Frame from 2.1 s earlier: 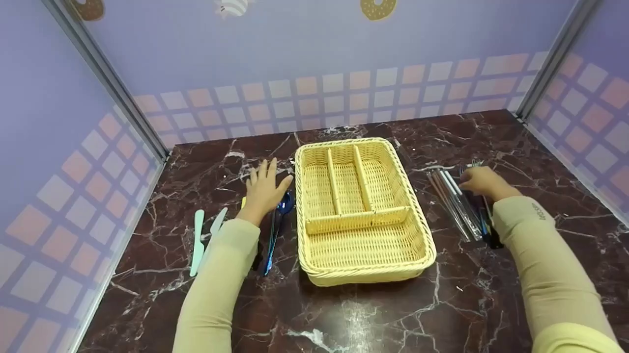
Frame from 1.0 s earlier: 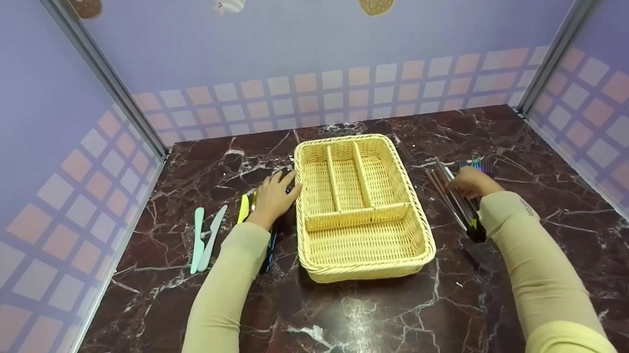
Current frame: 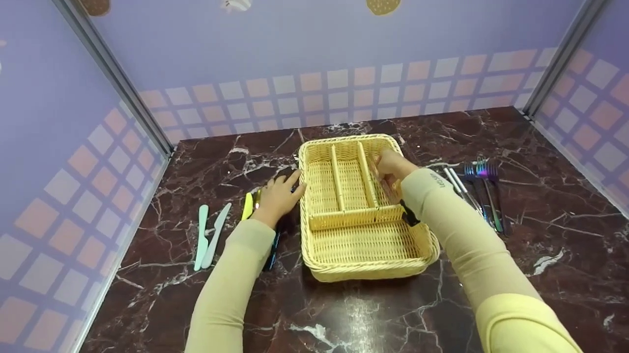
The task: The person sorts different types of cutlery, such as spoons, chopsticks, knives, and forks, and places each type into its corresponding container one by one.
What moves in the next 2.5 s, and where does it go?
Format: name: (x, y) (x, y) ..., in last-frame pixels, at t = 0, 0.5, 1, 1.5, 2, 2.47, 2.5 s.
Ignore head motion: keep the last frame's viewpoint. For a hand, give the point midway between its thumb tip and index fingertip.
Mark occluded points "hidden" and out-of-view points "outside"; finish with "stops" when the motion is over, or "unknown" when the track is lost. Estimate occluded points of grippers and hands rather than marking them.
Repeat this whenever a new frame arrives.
brown metal chopsticks: (452, 203) (452, 203) (452, 203) (450, 201) (451, 202) (436, 158) (436, 158)

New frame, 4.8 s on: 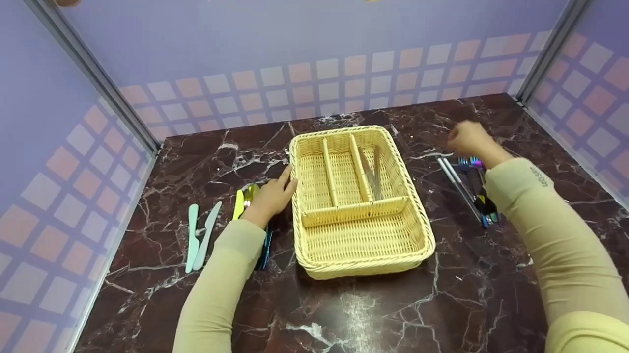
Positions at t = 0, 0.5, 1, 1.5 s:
white-tipped silver chopsticks: (461, 189) (449, 175) (438, 160) (426, 145)

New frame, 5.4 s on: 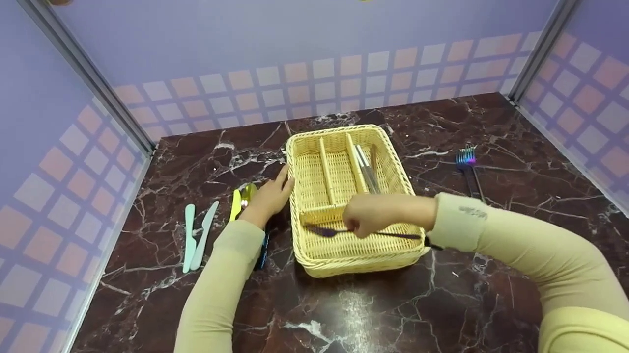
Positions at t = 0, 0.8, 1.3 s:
purple metal fork: (362, 232) (364, 244) (366, 251)

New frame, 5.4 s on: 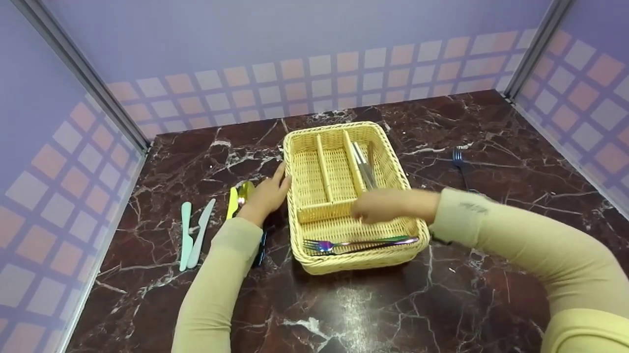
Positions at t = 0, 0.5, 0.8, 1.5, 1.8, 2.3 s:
blue metal fork: (465, 183) (465, 183) (465, 183) (468, 184) (469, 180) (448, 135)
right hand: (361, 215) (443, 134) (462, 162) (460, 173) (457, 171) (437, 123)

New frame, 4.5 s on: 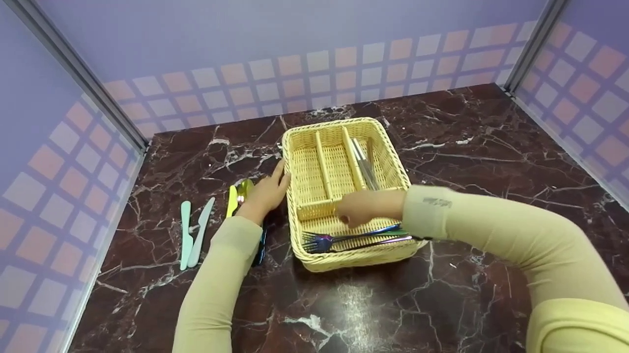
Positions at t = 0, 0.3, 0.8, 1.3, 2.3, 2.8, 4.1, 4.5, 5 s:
gold metal spoon: (240, 208) (240, 208) (240, 213) (240, 218) (241, 215) (246, 172) (308, 171) (314, 172) (314, 173)
left hand: (285, 161) (285, 161) (260, 164) (231, 206) (241, 213) (252, 175) (305, 170) (306, 176) (289, 157)
right hand: (351, 217) (374, 145) (393, 157) stops

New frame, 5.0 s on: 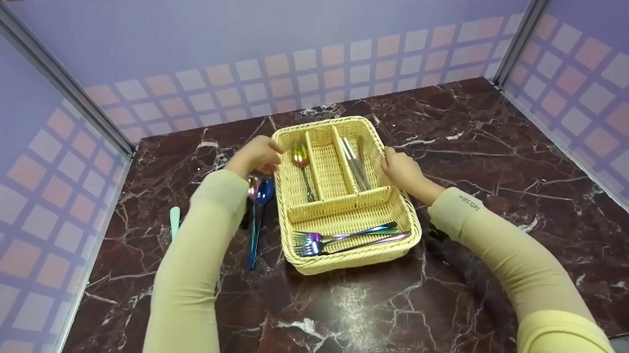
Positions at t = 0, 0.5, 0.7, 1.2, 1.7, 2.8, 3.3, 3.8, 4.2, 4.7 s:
iridescent pink spoon: (253, 214) (252, 214) (251, 214) (246, 213) (253, 166) (299, 167) (297, 174) stops

